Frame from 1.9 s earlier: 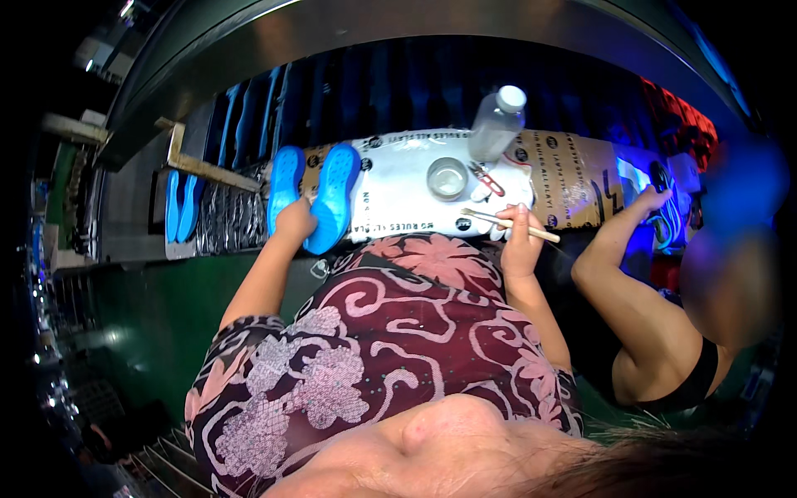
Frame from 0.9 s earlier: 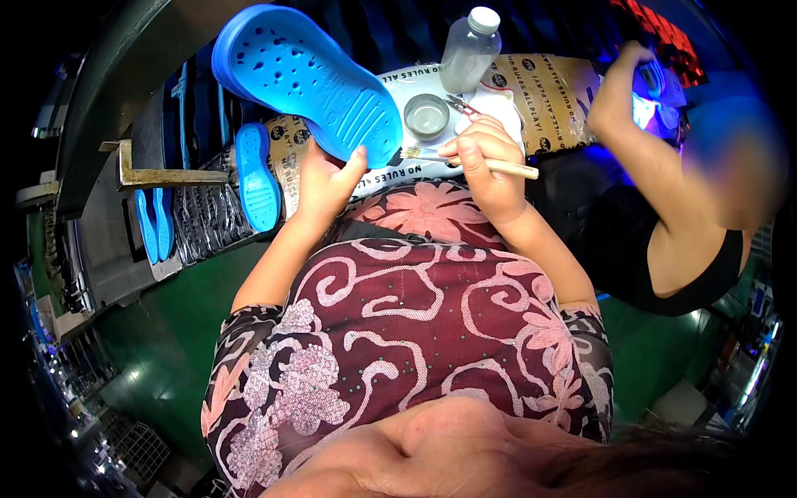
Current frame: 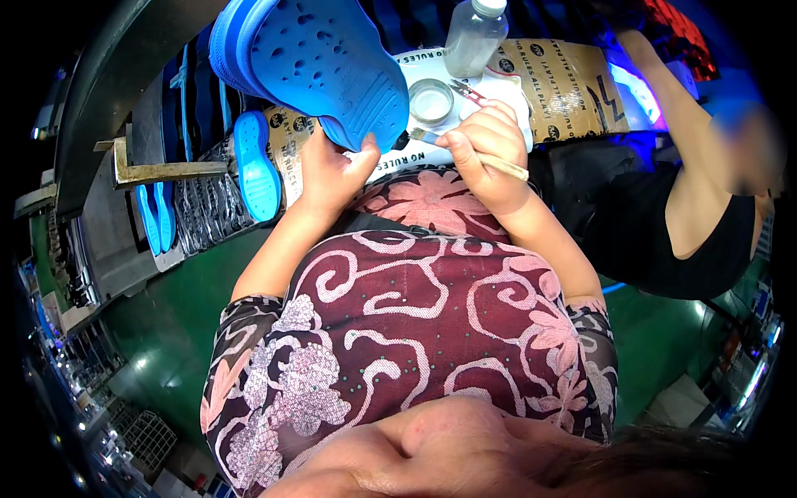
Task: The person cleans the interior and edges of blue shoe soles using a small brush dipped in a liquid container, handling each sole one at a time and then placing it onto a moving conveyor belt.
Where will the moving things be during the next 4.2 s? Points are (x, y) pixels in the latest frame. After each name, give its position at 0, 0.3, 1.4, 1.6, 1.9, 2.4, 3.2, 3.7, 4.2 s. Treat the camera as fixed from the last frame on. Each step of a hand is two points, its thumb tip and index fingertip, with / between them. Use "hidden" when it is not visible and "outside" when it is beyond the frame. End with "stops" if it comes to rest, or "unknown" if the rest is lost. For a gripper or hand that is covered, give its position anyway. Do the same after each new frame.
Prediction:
wooden-handled brush: (471, 152) (462, 159) (507, 154) (505, 150) (522, 158) (509, 154) (497, 149) (481, 141) (483, 150)
blue shoe sole: (324, 68) (315, 75) (239, 68) (299, 17) hidden hidden hidden hidden hidden
blue shoe sole: (257, 167) (257, 167) (257, 167) (257, 167) (257, 167) (257, 167) (233, 142) (298, 65) (324, 64)
left hand: (371, 138)/(355, 112) (371, 138)/(356, 113) (339, 116)/(317, 80) (310, 114)/(321, 52) unknown
right hand: (445, 139)/(454, 147) (438, 149)/(450, 153) (484, 128)/(476, 144) (497, 128)/(487, 142) (522, 133)/(506, 147) (510, 134)/(495, 143) (493, 129)/(479, 142) (469, 113)/(458, 130) (465, 126)/(461, 144)

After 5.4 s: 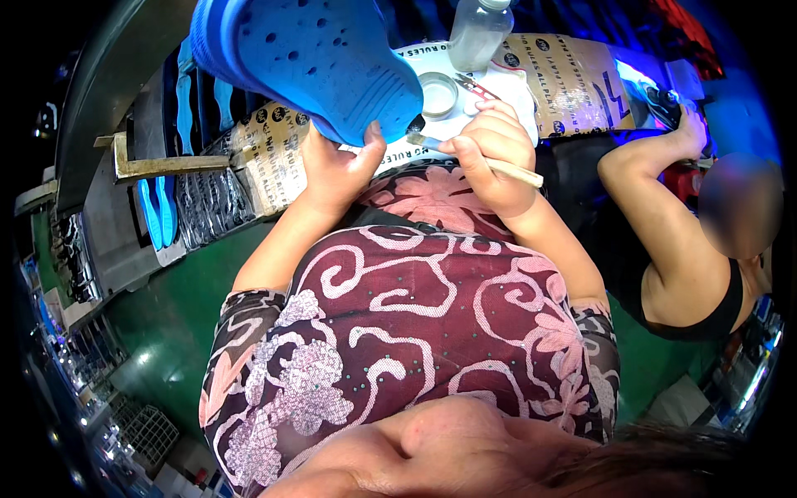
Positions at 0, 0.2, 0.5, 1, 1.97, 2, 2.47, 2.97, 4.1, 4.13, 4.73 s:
wooden-handled brush: (476, 157) (483, 156) (475, 155) (515, 156) (521, 147) (522, 144) (494, 123) (437, 126) (477, 123) (486, 128) (479, 97)
blue shoe sole: (318, 65) (310, 73) (302, 70) outside hidden hidden hidden hidden hidden hidden hidden
blue shoe sole: (164, 210) (164, 210) (164, 210) (164, 210) (164, 210) (164, 210) (164, 210) (143, 200) (257, 205) (260, 194) (297, 157)
blue shoe sole: (149, 213) (149, 213) (149, 213) (149, 213) (149, 213) (149, 213) (149, 213) (127, 204) (283, 192) (287, 177) (316, 161)
left hand: (376, 126)/(354, 100) (373, 129)/(356, 106) (369, 128)/(357, 108) (327, 111)/(329, 50) (242, 132)/(250, 121) (235, 152)/(241, 143) (164, 253)/(175, 253) (137, 237)/(142, 234) (225, 254)/(234, 243) (229, 247)/(238, 236) (277, 199)/(281, 191)
right hand: (451, 141)/(459, 149) (473, 138)/(467, 147) (465, 137)/(462, 145) (512, 135)/(499, 150) (528, 128)/(507, 139) (531, 125)/(510, 137) (487, 97)/(474, 116) (428, 96)/(429, 123) (479, 98)/(462, 120) (485, 101)/(466, 123) (464, 88)/(468, 94)

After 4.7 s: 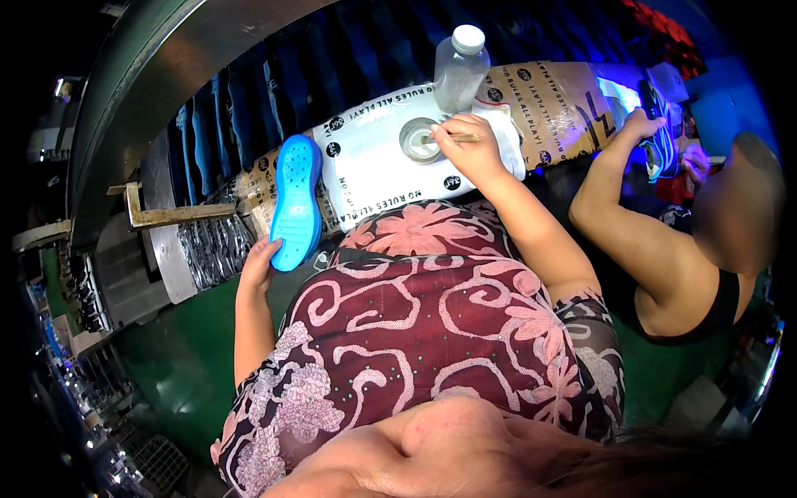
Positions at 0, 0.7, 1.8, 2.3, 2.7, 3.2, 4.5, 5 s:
wooden-handled brush: (451, 136) (452, 136) (431, 176) (437, 172) (421, 182) (424, 184) (436, 185) (457, 180)
blue shoe sole: (295, 203) (269, 177) (287, 111) (292, 115) (282, 120) (280, 123) (315, 120) (286, 105)
blue shoe sole: (313, 207) (276, 207) stops
left hand: (280, 241)/(283, 235) (303, 224)/(301, 201) (344, 165)/(318, 140) (347, 170)/(321, 146) (349, 171)/(322, 145) (352, 172)/(324, 152) (359, 177)/(333, 151) (347, 167)/(321, 142)
right hand: (437, 129)/(441, 134) (444, 126)/(445, 136) (414, 161)/(418, 173) (417, 160)/(425, 166) (398, 174)/(409, 177) (404, 171)/(411, 181) (419, 170)/(426, 179) (441, 163)/(443, 173)

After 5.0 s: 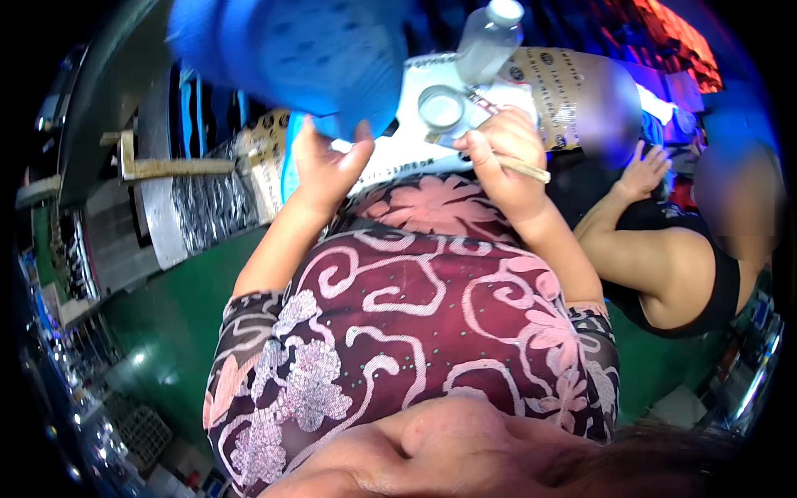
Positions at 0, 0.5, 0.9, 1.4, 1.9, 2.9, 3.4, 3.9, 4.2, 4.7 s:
wooden-handled brush: (487, 156) (496, 155) (501, 155) (486, 146) (509, 146) (483, 156) (477, 160) (466, 161) (474, 158) (481, 150)
blue shoe sole: (305, 60) (598, 27) hidden hidden hidden hidden hidden hidden hidden hidden
blue shoe sole: (291, 159) (291, 159) (289, 164) (289, 166) (275, 126) (319, 79) (323, 80) (304, 84) (298, 87) (312, 81)
left hand: (366, 130)/(342, 101) (558, 47)/(554, 13) outside (274, 209)/(248, 188) (303, 166)/(301, 153) (360, 136)/(331, 104) (366, 137)/(340, 106) (368, 137)/(337, 110) (369, 136)/(339, 110) (366, 127)/(333, 99)
right hand: (473, 136)/(472, 146) (515, 142)/(506, 153) (523, 141)/(509, 149) (496, 128)/(479, 142) (514, 125)/(493, 139) (471, 134)/(464, 149) (455, 144)/(459, 153) (444, 145)/(446, 154) (457, 144)/(454, 153) (468, 132)/(462, 143)

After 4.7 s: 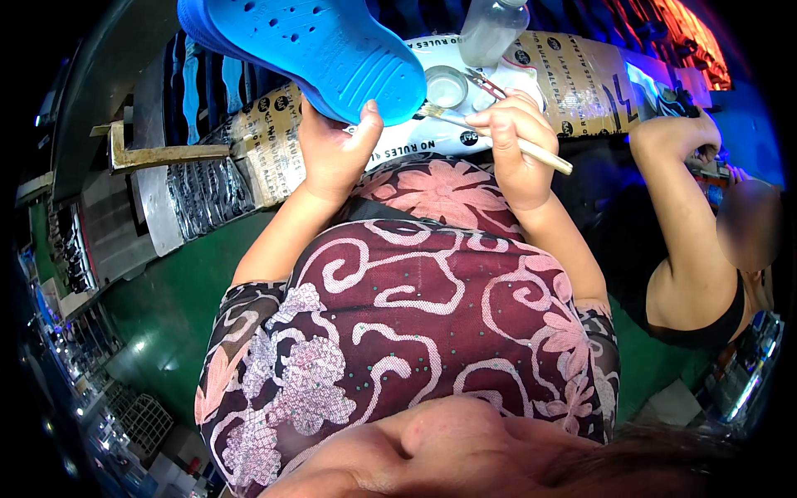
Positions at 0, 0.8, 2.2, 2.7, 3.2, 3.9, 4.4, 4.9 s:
wooden-handled brush: (496, 134) (521, 133) (498, 117) (467, 85) (442, 87) stops
right hand: (488, 115)/(480, 126) (515, 109)/(504, 119) (516, 118)/(501, 115) (500, 96)/(488, 90) (473, 99)/(473, 87) (548, 257)/(549, 249) (697, 173)/(699, 146) (681, 163)/(688, 136)

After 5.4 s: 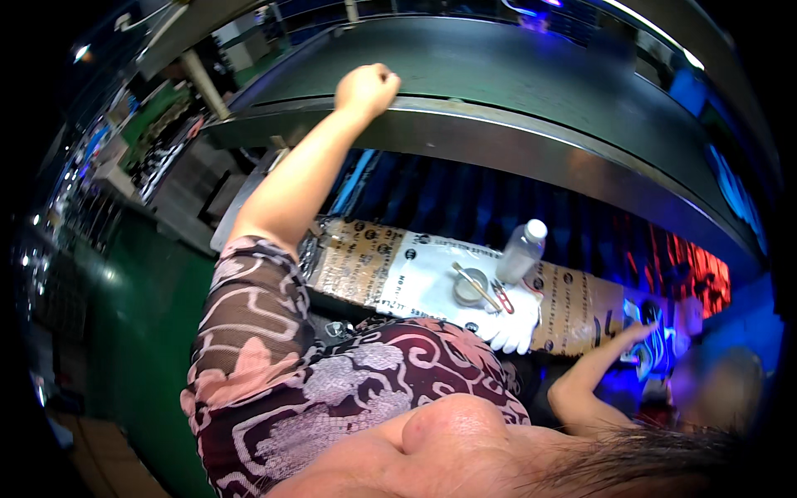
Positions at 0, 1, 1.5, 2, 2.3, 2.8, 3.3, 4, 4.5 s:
left hand: (395, 78)/(387, 79) (401, 78)/(397, 78) (404, 79)/(400, 78) stops
right hand: (632, 375)/(644, 345) (662, 268)/(660, 243) (666, 344)/(679, 327) (655, 417)/(671, 409) (645, 423)/(661, 414) (630, 421)/(645, 410) (631, 417)/(647, 404) (634, 406)/(649, 391) (637, 404)/(652, 386)

